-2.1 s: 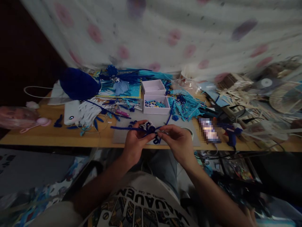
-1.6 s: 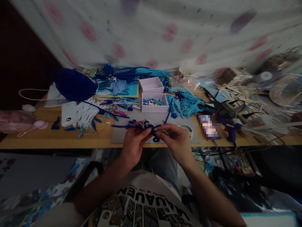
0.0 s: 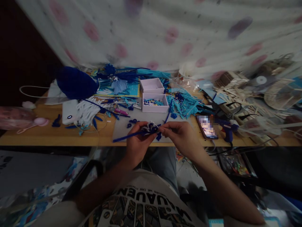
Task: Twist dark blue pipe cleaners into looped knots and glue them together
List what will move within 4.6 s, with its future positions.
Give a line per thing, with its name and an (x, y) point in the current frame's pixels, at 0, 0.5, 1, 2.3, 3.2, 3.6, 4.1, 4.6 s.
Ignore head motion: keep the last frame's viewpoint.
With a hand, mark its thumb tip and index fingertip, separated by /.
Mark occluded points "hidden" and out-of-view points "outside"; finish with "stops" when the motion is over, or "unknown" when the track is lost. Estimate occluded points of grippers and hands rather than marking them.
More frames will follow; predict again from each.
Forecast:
dark blue looped pipe cleaner ornament: (151, 129) (150, 128) (151, 127) (145, 124) (145, 128) (144, 127) (147, 126) (150, 133)
left hand: (158, 133)/(148, 125) (157, 133)/(147, 123) (158, 132)/(148, 124) (152, 125)/(142, 119) (157, 131)/(149, 125) (156, 128)/(148, 124) (152, 145)/(151, 138) (159, 128)/(159, 127)
right hand: (159, 128)/(157, 133) (158, 129)/(157, 132) (160, 132)/(161, 135) (160, 135)/(153, 132) (158, 133)/(154, 135) (155, 134)/(154, 129) (160, 128)/(159, 124) (160, 131)/(157, 128)

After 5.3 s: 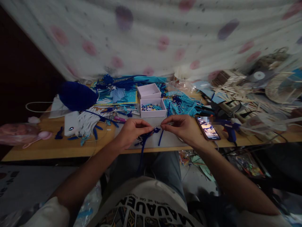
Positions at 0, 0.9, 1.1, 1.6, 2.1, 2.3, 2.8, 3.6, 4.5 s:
left hand: (155, 129)/(153, 129) (150, 125)/(147, 125) (149, 124)/(146, 125) (150, 124)/(148, 123) (153, 123)/(148, 120) (151, 123)/(147, 121) (151, 126)/(148, 123) (147, 125)/(144, 123) (148, 126)/(146, 124)
right hand: (160, 126)/(160, 126) (154, 125)/(156, 125) (153, 125)/(154, 124) (153, 126)/(155, 126) (151, 126)/(153, 122) (151, 128)/(154, 125) (154, 128)/(154, 129) (154, 129)/(149, 130) (155, 129)/(151, 128)

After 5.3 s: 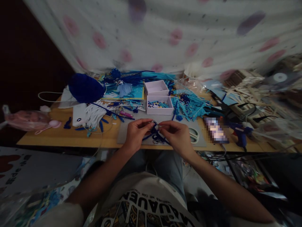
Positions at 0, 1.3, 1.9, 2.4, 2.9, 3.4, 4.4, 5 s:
dark blue looped pipe cleaner ornament: (156, 133) (151, 128) (151, 128) (151, 129) (151, 129) (152, 129) (151, 130) (154, 122)
left hand: (155, 124)/(153, 120) (149, 121)/(149, 118) (151, 123)/(150, 119) (149, 123)/(150, 119) (149, 122)/(150, 120) (150, 123)/(150, 121) (150, 122)/(150, 119) (157, 124)/(156, 122)
right hand: (159, 128)/(158, 125) (152, 121)/(150, 120) (152, 122)/(150, 121) (151, 124)/(149, 124) (152, 126)/(151, 125) (154, 125)/(150, 127) (152, 129)/(150, 127) (156, 125)/(153, 123)

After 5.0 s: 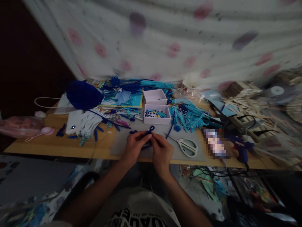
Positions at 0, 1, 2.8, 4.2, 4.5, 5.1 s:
dark blue looped pipe cleaner ornament: (149, 134) (150, 144) (142, 138) (144, 140) stops
blue hot glue gun: (241, 145) (241, 145) (242, 150) (218, 165) (180, 153) (177, 150)
left hand: (152, 136)/(151, 133) (155, 138)/(156, 138) (144, 137)/(142, 130) (145, 137)/(143, 131) (146, 139)/(146, 132) (148, 139)/(146, 132)
right hand: (151, 137)/(149, 134) (158, 136)/(158, 138) (247, 154)/(256, 159) (210, 171)/(206, 165) (173, 158)/(170, 163) (170, 154)/(173, 166)

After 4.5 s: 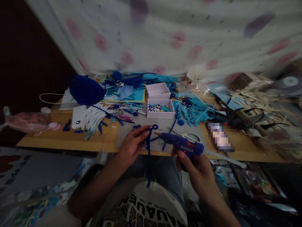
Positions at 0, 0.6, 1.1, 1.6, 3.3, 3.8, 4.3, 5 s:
blue hot glue gun: (185, 146) (183, 143) (181, 143) (182, 143) (268, 139) (245, 141) stops
right hand: (179, 150)/(175, 155) (175, 147)/(178, 159) (174, 148)/(177, 160) (175, 148)/(176, 158) (255, 138)/(254, 141) (238, 140)/(240, 142) (227, 146)/(227, 143) (158, 132)/(157, 132)

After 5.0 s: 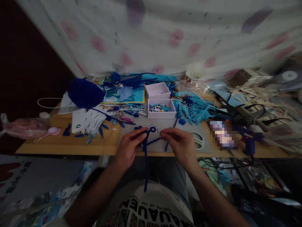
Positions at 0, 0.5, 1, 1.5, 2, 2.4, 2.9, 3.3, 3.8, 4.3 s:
dark blue looped pipe cleaner ornament: (146, 138) (149, 137) (150, 136) (150, 138) (151, 142) stops
left hand: (149, 134)/(146, 127) (150, 133)/(147, 127) (150, 134)/(146, 128) (150, 134)/(147, 129) (152, 138)/(149, 131) (152, 137)/(149, 130) (152, 136)/(149, 131) (152, 138)/(150, 132) (150, 136)/(147, 130) (150, 136)/(147, 130)
right hand: (161, 134)/(160, 133) (157, 136)/(155, 138) (155, 137)/(151, 137) (158, 136)/(159, 134) (157, 132)/(154, 129) (160, 131)/(158, 128) (158, 135)/(157, 127) (158, 133)/(157, 129) (157, 130)/(157, 127) (156, 130)/(156, 126)

